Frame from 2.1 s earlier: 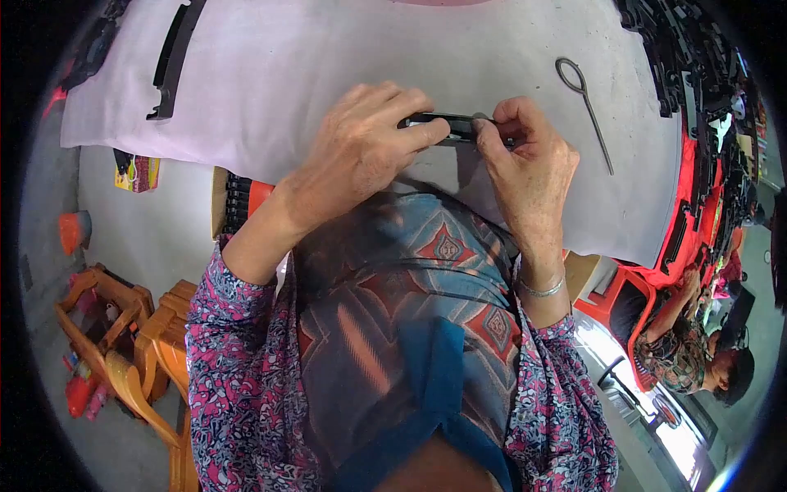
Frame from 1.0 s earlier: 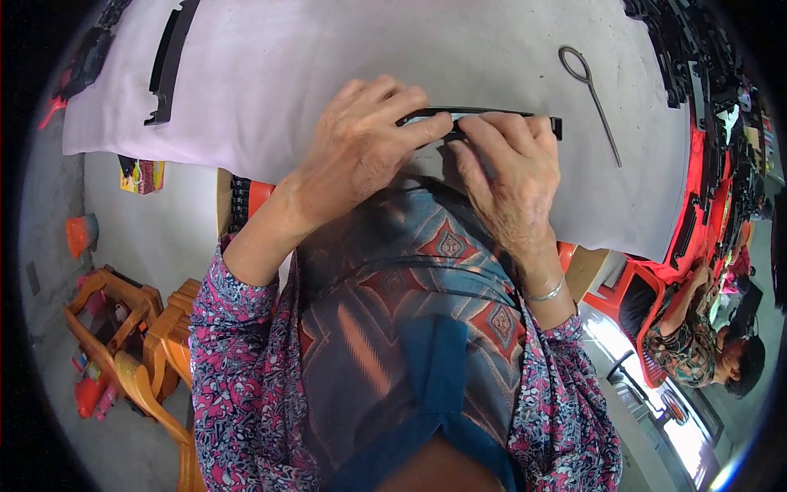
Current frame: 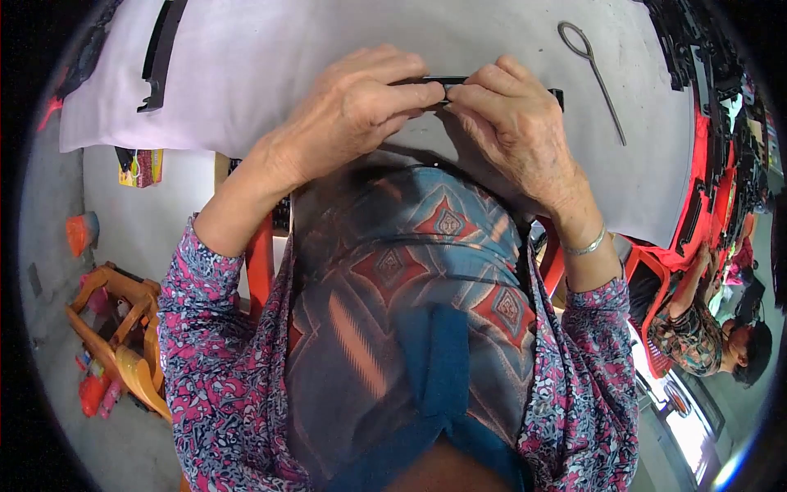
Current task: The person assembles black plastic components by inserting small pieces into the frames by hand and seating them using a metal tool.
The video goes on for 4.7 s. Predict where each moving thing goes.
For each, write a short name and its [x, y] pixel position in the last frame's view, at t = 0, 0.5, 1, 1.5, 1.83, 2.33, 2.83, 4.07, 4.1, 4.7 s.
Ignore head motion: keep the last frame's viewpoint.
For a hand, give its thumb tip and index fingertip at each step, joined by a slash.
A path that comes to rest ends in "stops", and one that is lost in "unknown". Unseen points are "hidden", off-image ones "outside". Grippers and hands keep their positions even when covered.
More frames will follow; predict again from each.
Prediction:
black plastic frame: [443, 90] [447, 96] [460, 95] stops
metal rod tool with loop handle: [598, 76] [598, 76] [595, 83] [596, 82] [632, 89] [614, 73] [576, 59] [576, 70] [576, 71] [607, 69]
left hand: [398, 110]/[435, 92] [409, 115]/[431, 95] [449, 110]/[463, 101] [450, 109]/[466, 99] [454, 111]/[471, 99] [454, 111]/[471, 98] stops
right hand: [457, 116]/[461, 108] [558, 89]/[562, 76] [595, 77]/[599, 73] [593, 79]/[595, 78] [628, 83]/[624, 74] [631, 25]/[595, 50] [615, 22]/[559, 64] [633, 118]/[571, 76] [632, 121]/[570, 77] [582, 93]/[546, 53]

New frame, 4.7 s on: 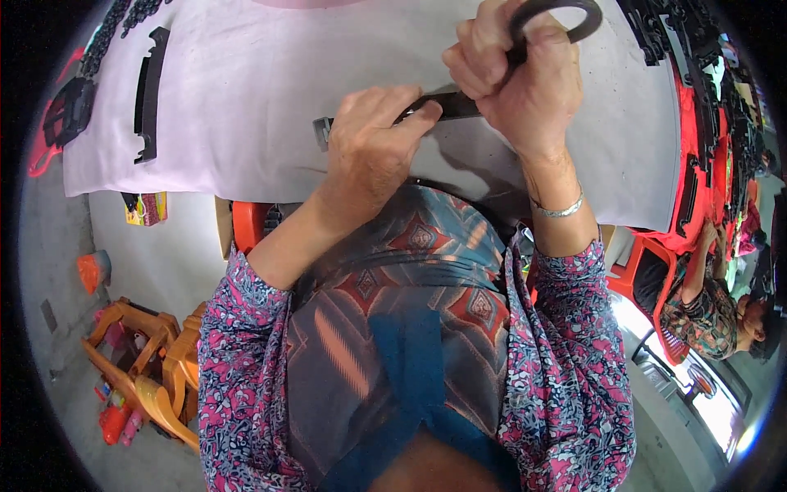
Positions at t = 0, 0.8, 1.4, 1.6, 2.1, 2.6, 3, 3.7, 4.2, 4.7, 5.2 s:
black plastic frame: [413, 111] [408, 110] [414, 110] [414, 109] [412, 111] [412, 109] [412, 110] [416, 111] [419, 114] [432, 114] [444, 125]
metal rod tool with loop handle: [512, 59] [486, 60] [535, 63] [534, 62] [534, 61] [525, 57] [528, 59] [562, 58] [606, 98] [586, 93] [591, 100]
left hand: [419, 124]/[432, 107] [408, 125]/[429, 105] [416, 124]/[433, 106] [416, 125]/[434, 106] [416, 126]/[434, 107] [415, 124]/[434, 106] [412, 123]/[433, 105] [413, 127]/[428, 104] [402, 124]/[442, 95] [427, 120]/[446, 76] [437, 160]/[443, 69]
right hand: [499, 91]/[476, 56] [499, 33]/[449, 83] [578, 15]/[532, 62] [583, 17]/[538, 61] [581, 15]/[535, 54] [565, 11]/[523, 45] [572, 15]/[540, 33] [608, 26]/[567, 62] [672, 69]/[644, 95] [640, 59]/[613, 90] [662, 81]/[620, 102]

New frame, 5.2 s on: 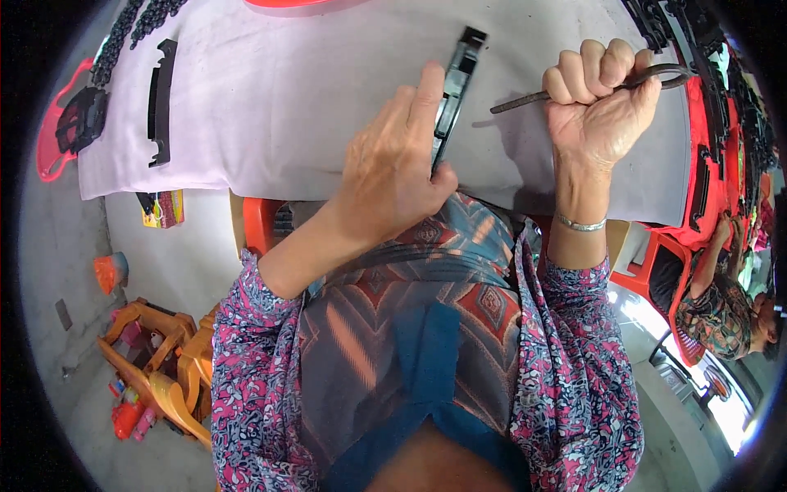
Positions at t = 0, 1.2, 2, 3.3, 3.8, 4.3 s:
black plastic frame: [443, 121] [442, 132] [443, 131] [444, 131] [447, 133] [243, 64]
metal rod tool with loop handle: [588, 89] [561, 102] [564, 103] [556, 96] [585, 86] [572, 94]
left hand: [438, 156]/[437, 67] [443, 148]/[459, 134] [442, 148]/[457, 133] [442, 143]/[459, 130] [440, 143]/[453, 132] [260, 79]/[265, 48]
right hand: [657, 64]/[617, 89] [620, 67]/[577, 99] [612, 64]/[574, 106] [596, 57]/[570, 96] [623, 59]/[590, 83] [593, 51]/[583, 54]

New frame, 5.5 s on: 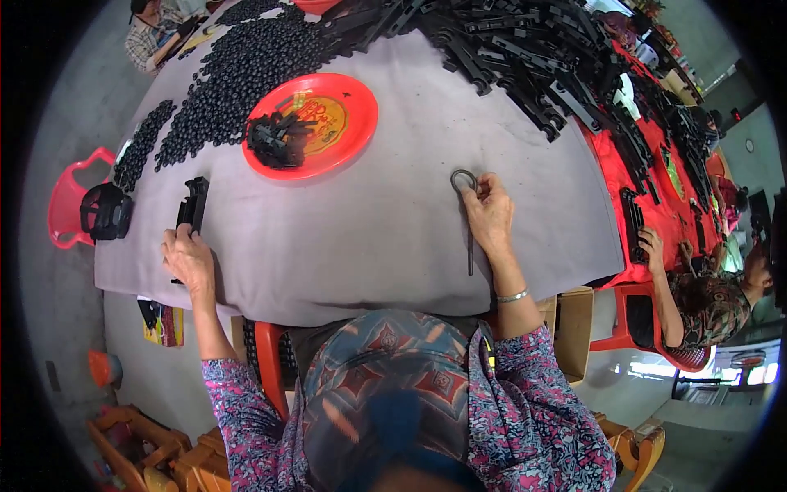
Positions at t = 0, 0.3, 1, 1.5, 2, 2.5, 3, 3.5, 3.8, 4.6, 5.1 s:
left hand: [192, 237]/[187, 227] [191, 239]/[186, 235] [333, 237]/[332, 226] [340, 234]/[339, 221] [385, 256]/[381, 237] [386, 256]/[380, 238] [377, 253]/[380, 243] [373, 253]/[379, 245] [371, 249]/[382, 250] [380, 261]/[386, 249] [380, 262]/[385, 254]
right hand: [465, 186]/[476, 184] [462, 188]/[473, 183] [465, 187]/[470, 192] [444, 197]/[448, 199] [371, 264]/[382, 260] [374, 264]/[382, 262] [369, 264]/[377, 263] [383, 249]/[388, 265] [425, 211]/[414, 256] [416, 236]/[397, 244] [416, 235]/[400, 253]

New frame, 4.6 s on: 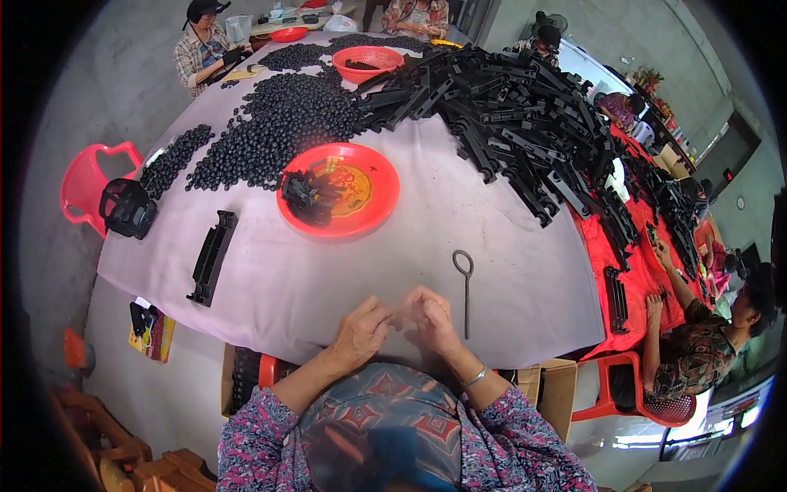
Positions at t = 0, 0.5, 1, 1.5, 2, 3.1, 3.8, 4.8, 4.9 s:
black plastic frame: [477, 154] [477, 154] [477, 154] [477, 154] [477, 154] [474, 151] [447, 199] [373, 284] [373, 286]
left hand: [386, 321]/[393, 311] [386, 322]/[391, 316] [386, 325]/[393, 318] [388, 327]/[390, 320] [385, 328]/[390, 323] [391, 339]/[391, 333] [390, 334]/[391, 320] [354, 292]/[336, 259] [355, 294]/[336, 260]
right hand: [422, 302]/[404, 307] [422, 301]/[406, 315] [428, 295]/[409, 316] [423, 299]/[405, 318] [437, 281]/[429, 297] [480, 174]/[493, 169] [475, 232]/[471, 234] [417, 307]/[420, 286] [416, 307]/[420, 286]

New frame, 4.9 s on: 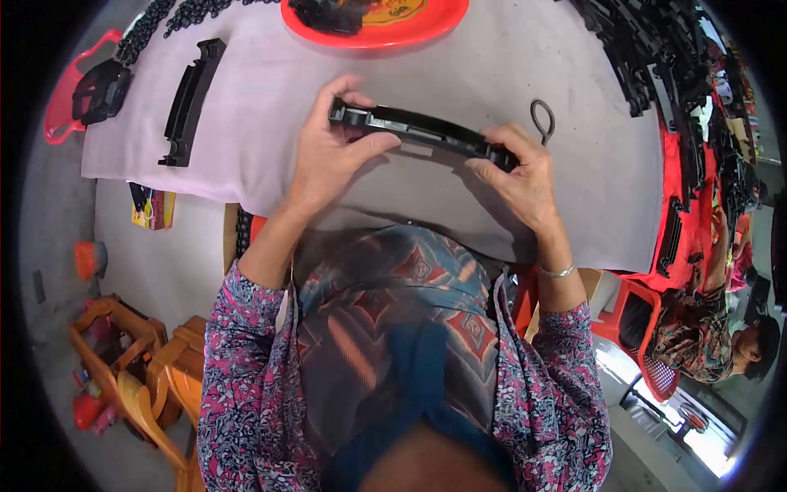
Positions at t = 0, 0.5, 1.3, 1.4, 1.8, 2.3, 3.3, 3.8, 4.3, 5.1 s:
black plastic frame: [424, 129] [429, 143] [406, 148] [404, 145] [399, 145] [392, 142] [386, 141] [395, 164] [396, 161] [422, 167]
small green vial: hidden hidden hidden hidden hidden hidden outside [509, 74] [489, 108] [459, 159]
left hand: [390, 134]/[366, 85] [388, 152]/[387, 119] [396, 162]/[397, 128] [397, 162]/[398, 128] [402, 162]/[401, 131] [403, 165]/[404, 132] [410, 168]/[410, 136] [409, 182]/[409, 153] [429, 167]/[425, 135] [427, 173]/[426, 142]
right hand: [472, 163]/[482, 136] [473, 171]/[482, 146] [487, 45]/[483, 39] [475, 14]/[470, 9] outside outside outside [512, 69]/[497, 61] [430, 174]/[432, 137] [476, 169]/[475, 155]

